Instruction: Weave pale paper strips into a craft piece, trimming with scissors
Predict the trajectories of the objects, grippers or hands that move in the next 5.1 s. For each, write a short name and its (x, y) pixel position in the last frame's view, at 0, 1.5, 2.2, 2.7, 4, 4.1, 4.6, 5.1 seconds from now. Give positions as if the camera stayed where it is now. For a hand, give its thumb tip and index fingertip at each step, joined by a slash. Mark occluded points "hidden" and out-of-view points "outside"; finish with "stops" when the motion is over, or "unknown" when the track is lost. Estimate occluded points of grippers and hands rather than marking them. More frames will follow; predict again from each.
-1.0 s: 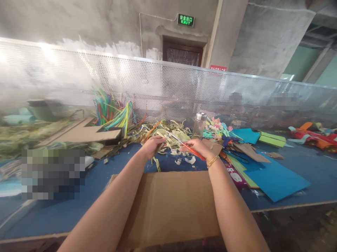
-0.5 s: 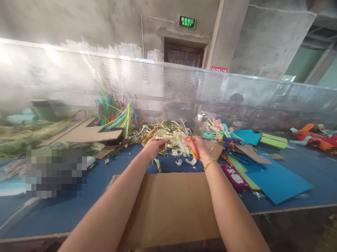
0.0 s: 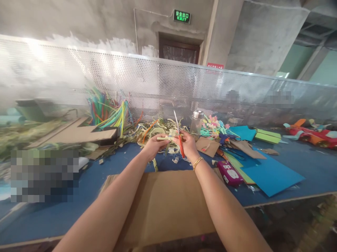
orange and yellow scissors: (180, 139) (180, 140) (182, 140) (185, 138) (176, 147) stops
pale paper strip piece: (167, 139) (170, 140) (168, 138) (161, 133) (161, 134) (161, 134) (160, 133) (156, 130)
left hand: (170, 141)/(166, 139) (171, 139)/(167, 141) (170, 139)/(166, 138) (164, 134)/(159, 136) (160, 133)/(158, 134) (160, 134)/(158, 134) (159, 134)/(157, 133) (157, 133)/(153, 132)
right hand: (172, 140)/(176, 133) (171, 142)/(174, 136) (174, 139)/(177, 133) (176, 136)/(181, 132) (167, 142)/(170, 147) stops

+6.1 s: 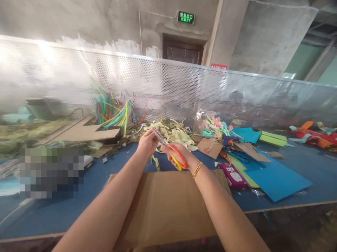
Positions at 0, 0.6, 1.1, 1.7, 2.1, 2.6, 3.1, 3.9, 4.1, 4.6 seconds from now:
orange and yellow scissors: (170, 149) (172, 149) (177, 149) (176, 148) (176, 148) (177, 148) (177, 148) (182, 140) (188, 145) (190, 156)
pale paper strip piece: (154, 132) (156, 133) (158, 132) (158, 132) (158, 132) (158, 132) (158, 132) (160, 130) (161, 131) (163, 135)
left hand: (159, 130)/(157, 129) (162, 132)/(159, 130) (163, 133)/(161, 132) (164, 134)/(162, 133) (163, 134)/(162, 133) (163, 134)/(161, 133) (164, 134)/(162, 133) (163, 133)/(162, 132) (164, 135)/(163, 133) (166, 138)/(164, 135)
right hand: (160, 148)/(166, 152) (162, 147)/(167, 153) (164, 144)/(166, 152) (164, 145)/(170, 154) (164, 146)/(171, 154) (163, 147)/(170, 153) (163, 148)/(170, 153) (174, 138)/(178, 140) (186, 143)/(193, 141) (188, 145)/(191, 148)

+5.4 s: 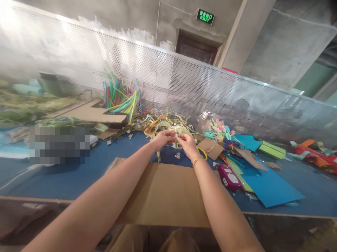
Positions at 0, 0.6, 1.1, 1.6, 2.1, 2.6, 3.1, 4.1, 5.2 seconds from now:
pale paper strip piece: (176, 136) (175, 138) (175, 135) (174, 133) (173, 130) (171, 133) stops
left hand: (178, 140)/(176, 135) (178, 140)/(175, 138) (174, 137)/(171, 134) (174, 137)/(171, 134) (173, 133)/(172, 130) (173, 133)/(170, 132) (173, 134)/(171, 134) (173, 136)/(172, 134) (174, 136)/(172, 135)
right hand: (177, 138)/(177, 137) (177, 139)/(178, 140) (184, 137)/(185, 140) (178, 135)/(180, 135) (171, 134)/(173, 135) (170, 133)/(174, 136) (173, 132)/(174, 136) (168, 137)/(174, 138) (172, 135)/(174, 137)

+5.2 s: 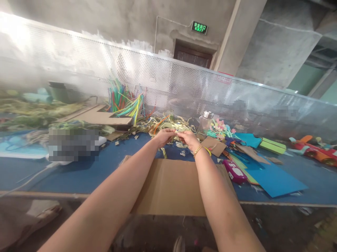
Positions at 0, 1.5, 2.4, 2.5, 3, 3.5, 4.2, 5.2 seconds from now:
left hand: (178, 134)/(176, 133) (175, 129)/(169, 131) (177, 135)/(173, 133) stops
right hand: (176, 134)/(178, 135) (182, 127)/(184, 128) (177, 135)/(179, 136) (176, 135)/(179, 136) (176, 135)/(178, 138) (175, 134)/(178, 139) (175, 136)/(179, 138) (178, 136)/(179, 139)

